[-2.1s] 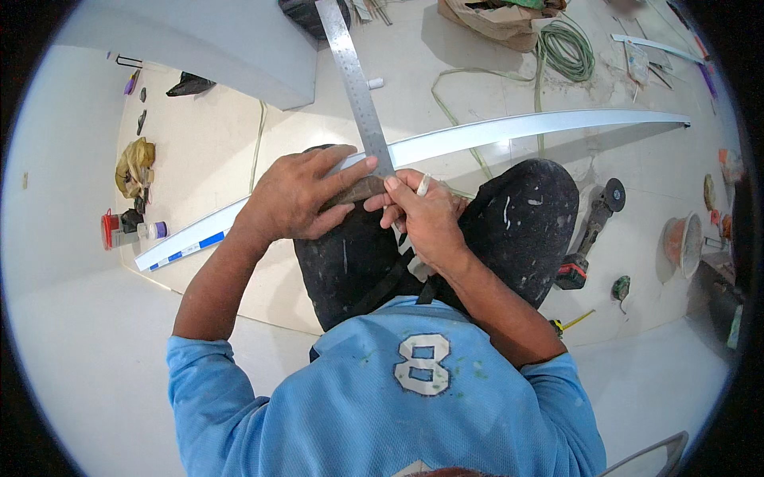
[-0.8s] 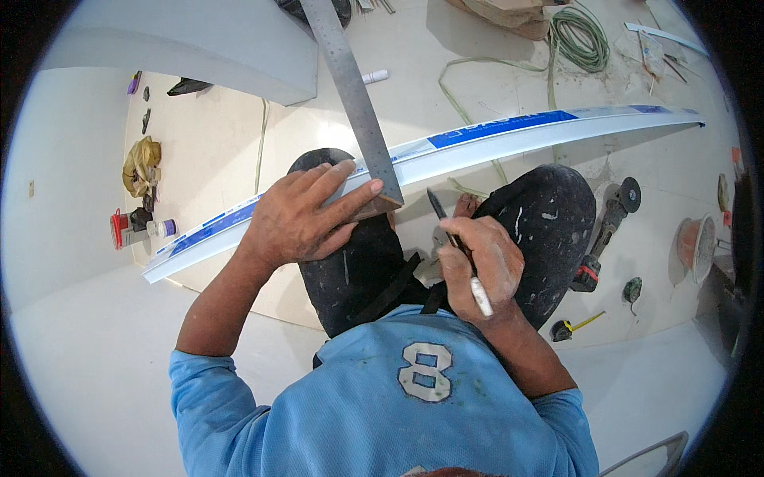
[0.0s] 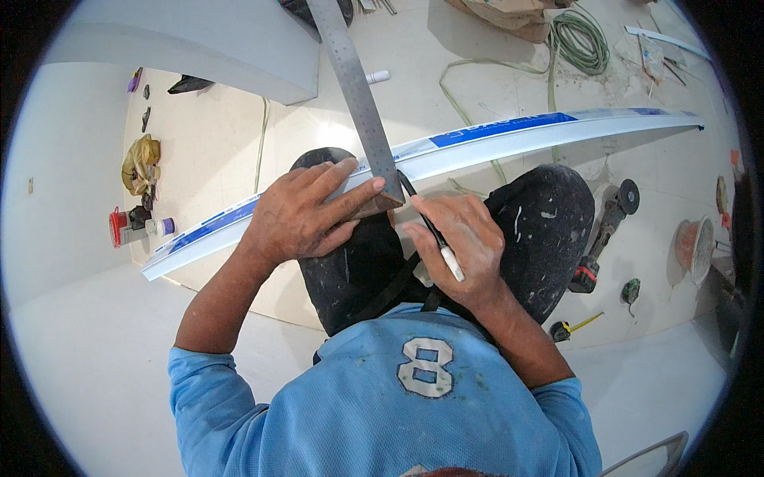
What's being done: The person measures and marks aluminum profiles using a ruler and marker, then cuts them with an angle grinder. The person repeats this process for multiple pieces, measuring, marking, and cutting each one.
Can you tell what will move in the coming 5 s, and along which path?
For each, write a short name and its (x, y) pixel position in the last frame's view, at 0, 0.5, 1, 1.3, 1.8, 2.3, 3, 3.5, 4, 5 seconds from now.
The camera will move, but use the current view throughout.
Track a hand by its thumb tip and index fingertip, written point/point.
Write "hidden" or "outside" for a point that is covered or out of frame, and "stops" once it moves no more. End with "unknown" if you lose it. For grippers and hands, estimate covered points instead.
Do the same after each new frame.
black marker with white cap: (432, 228) (429, 223) (433, 236) (432, 233) (427, 204) (419, 201) (423, 199) (425, 202) (426, 204) (432, 190)
left hand: (352, 222)/(382, 178) (349, 223)/(381, 179) (350, 221)/(383, 179) (350, 219)/(382, 176) (348, 212)/(377, 163) (338, 171)/(347, 143) (345, 220)/(373, 166) (349, 223)/(380, 175) stops
right hand: (408, 230)/(416, 200) (404, 222)/(414, 194) (410, 231)/(420, 212) (410, 228)/(419, 210) (404, 191)/(395, 202) (392, 193)/(384, 205) (394, 189)/(382, 202) (396, 191)/(382, 201) (400, 196)/(393, 204) (408, 192)/(413, 164)

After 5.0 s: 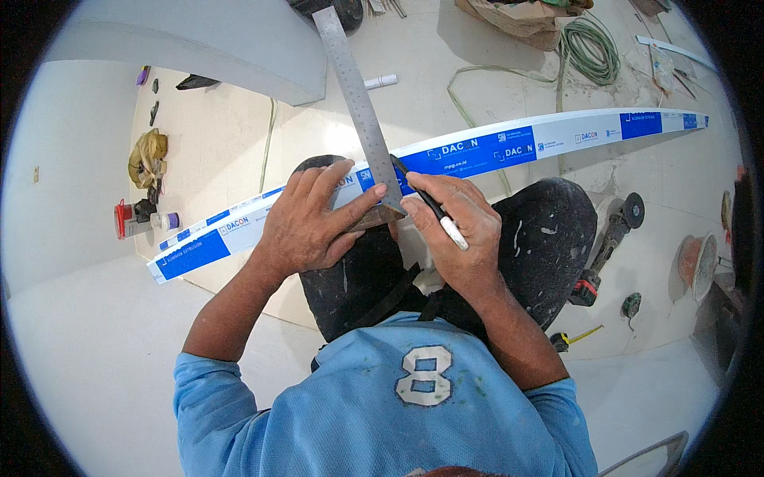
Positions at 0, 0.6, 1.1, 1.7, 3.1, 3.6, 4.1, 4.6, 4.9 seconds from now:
steel try square ruler: (368, 128) (370, 134) (420, 128) (358, 111) (364, 115) stops
black marker with white cap: (433, 206) (453, 250) (464, 218) (419, 195) (426, 202) (424, 204) (442, 234) (428, 224) (428, 222)
left hand: (349, 232)/(386, 191) (347, 231)/(385, 185) (348, 206)/(354, 157) (343, 188)/(351, 158) (352, 223)/(380, 181) stops
right hand: (410, 207)/(416, 179) (426, 234)/(431, 226) (432, 209)/(421, 204) (389, 190)/(378, 193) (395, 192)/(381, 202) (393, 193)/(380, 204) (430, 214)/(422, 206) (411, 225)/(412, 190) (409, 223)/(410, 188)

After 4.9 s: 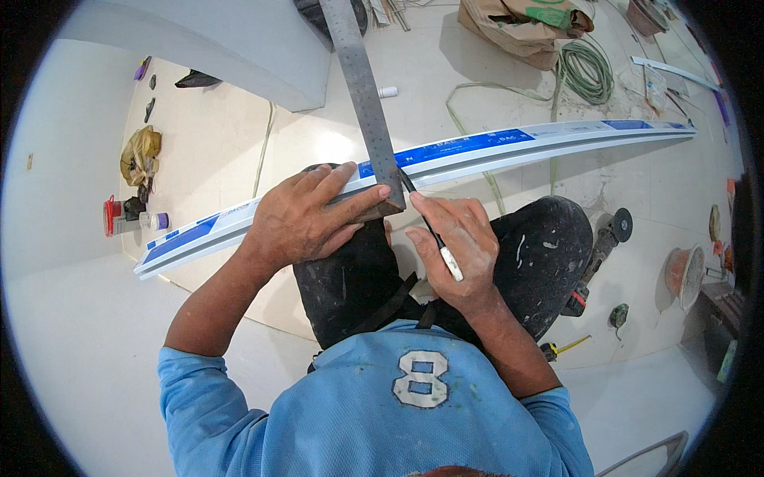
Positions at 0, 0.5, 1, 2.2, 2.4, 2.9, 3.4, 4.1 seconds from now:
white aluminum profile with blue labels: (409, 167) (410, 166) (410, 163) (416, 135) (408, 135) stops
steel try square ruler: (372, 123) (372, 123) (371, 124) (394, 127) (356, 115) (367, 100) stops
black marker with white cap: (433, 229) (437, 226) (450, 252) (455, 226) (427, 203) (424, 193) (421, 193) (444, 213)
left hand: (352, 228)/(386, 189) (356, 227)/(390, 187) (352, 223)/(387, 182) (335, 144)/(345, 129) (334, 139)/(344, 123) (337, 204)/(346, 129) (334, 197)/(378, 151) (332, 199)/(379, 154)
right hand: (414, 230)/(417, 196) (417, 229)/(422, 196) (427, 239)/(428, 216) (417, 208)/(405, 206) (387, 192)/(380, 195) (387, 176)/(377, 179) (386, 177)/(374, 180) (432, 201)/(428, 187)

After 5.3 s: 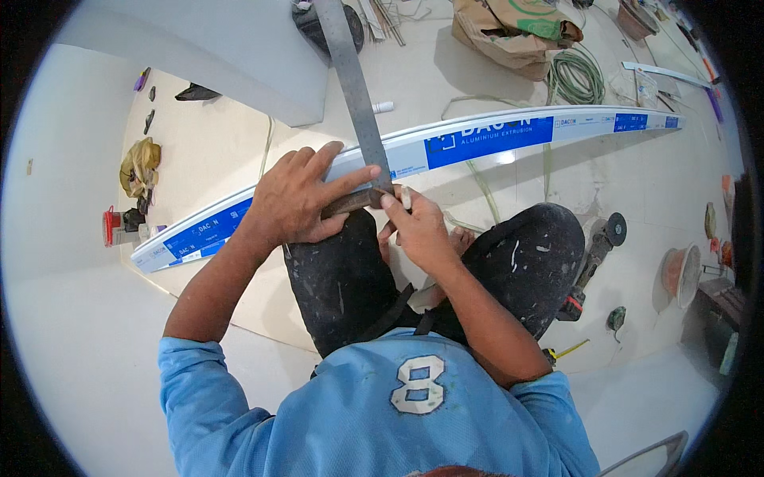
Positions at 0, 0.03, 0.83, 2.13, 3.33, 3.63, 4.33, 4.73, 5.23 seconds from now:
white aluminum profile with blue labels: (403, 155) (404, 156) (425, 148) (429, 105) (420, 150) (414, 138) (408, 151) (415, 160) (409, 166)
steel try square ruler: (363, 117) (363, 116) (668, 288) (580, 319) hidden hidden (594, 333) stops
black marker with white cap: (402, 205) (402, 205) hidden (533, 334) hidden hidden hidden hidden hidden
cordless angle grinder: (596, 260) (596, 260) (596, 260) (596, 260) (632, 294) (596, 279) (510, 242) (505, 262) (503, 260)
left hand: (338, 213)/(379, 166) (337, 215)/(378, 167) (342, 207)/(343, 146) (307, 175)/(305, 135) (361, 187)/(347, 159) (356, 162)/(350, 141) (363, 195)/(342, 149) (370, 204)/(351, 164) (369, 204)/(348, 166)
right hand: (394, 197)/(389, 201) (387, 198)/(380, 206) (655, 313)/(654, 301) (557, 325)/(554, 331) (612, 304)/(613, 285) (552, 329)/(561, 301) (479, 292)/(502, 257) (481, 305)/(512, 270) (482, 302)/(512, 269)

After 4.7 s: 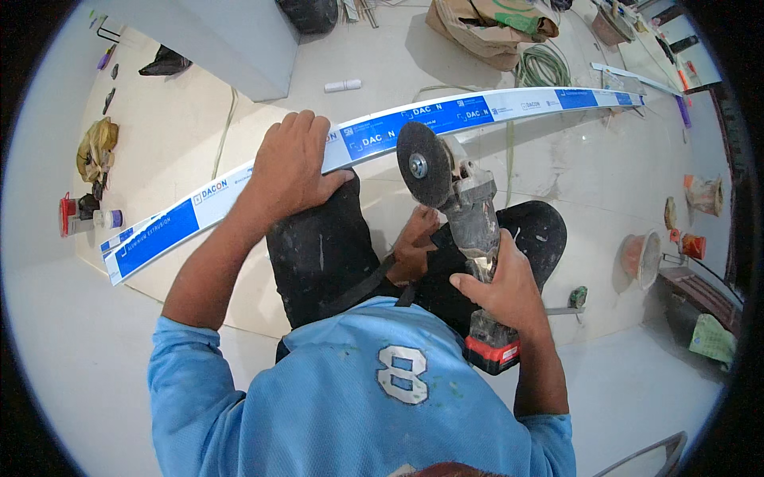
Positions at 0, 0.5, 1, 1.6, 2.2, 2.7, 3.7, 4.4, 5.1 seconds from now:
white aluminum profile with blue labels: (387, 131) (380, 138) (380, 138) stops
cordless angle grinder: (475, 236) (471, 232) (468, 230) (466, 229) (468, 230) (469, 228) (470, 223) stops
right hand: (457, 276)/(484, 242) (456, 273)/(484, 241) (456, 273)/(481, 243) (455, 271)/(480, 241) (454, 270)/(481, 242) (455, 269)/(483, 239) (458, 263)/(488, 233) (454, 260)/(483, 232) (451, 257)/(483, 230)

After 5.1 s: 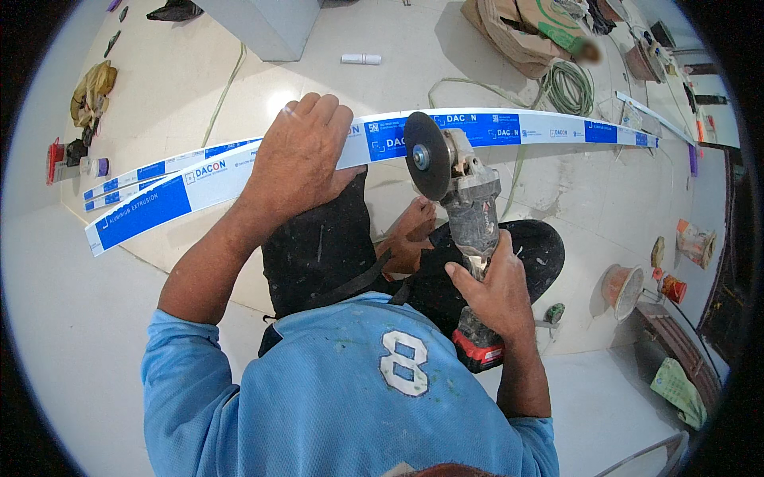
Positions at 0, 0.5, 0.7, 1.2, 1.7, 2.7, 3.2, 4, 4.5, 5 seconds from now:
white aluminum profile with blue labels: (396, 135) (396, 137) (396, 139) (397, 140) (397, 141) (397, 144) (398, 145) (404, 145) (416, 154) (420, 154)
cordless angle grinder: (473, 233) (471, 230) (472, 229) (471, 227) (474, 228) (472, 229) (472, 224) (494, 250) (490, 260) (485, 260)
left hand: (355, 161)/(336, 126) (349, 169)/(338, 127) (351, 169)/(340, 127) (355, 165)/(341, 129) (356, 167)/(342, 131) (353, 172)/(343, 133) (354, 171)/(341, 136) (355, 178)/(346, 128) (371, 177)/(359, 153) (373, 177)/(360, 149)
right hand: (450, 265)/(485, 242) (449, 262)/(483, 240) (451, 263)/(482, 236) (448, 260)/(481, 236) (448, 261)/(479, 241) (445, 261)/(481, 239) (446, 257)/(484, 230) (464, 285)/(494, 262) (460, 291)/(493, 269) (460, 291)/(490, 267)

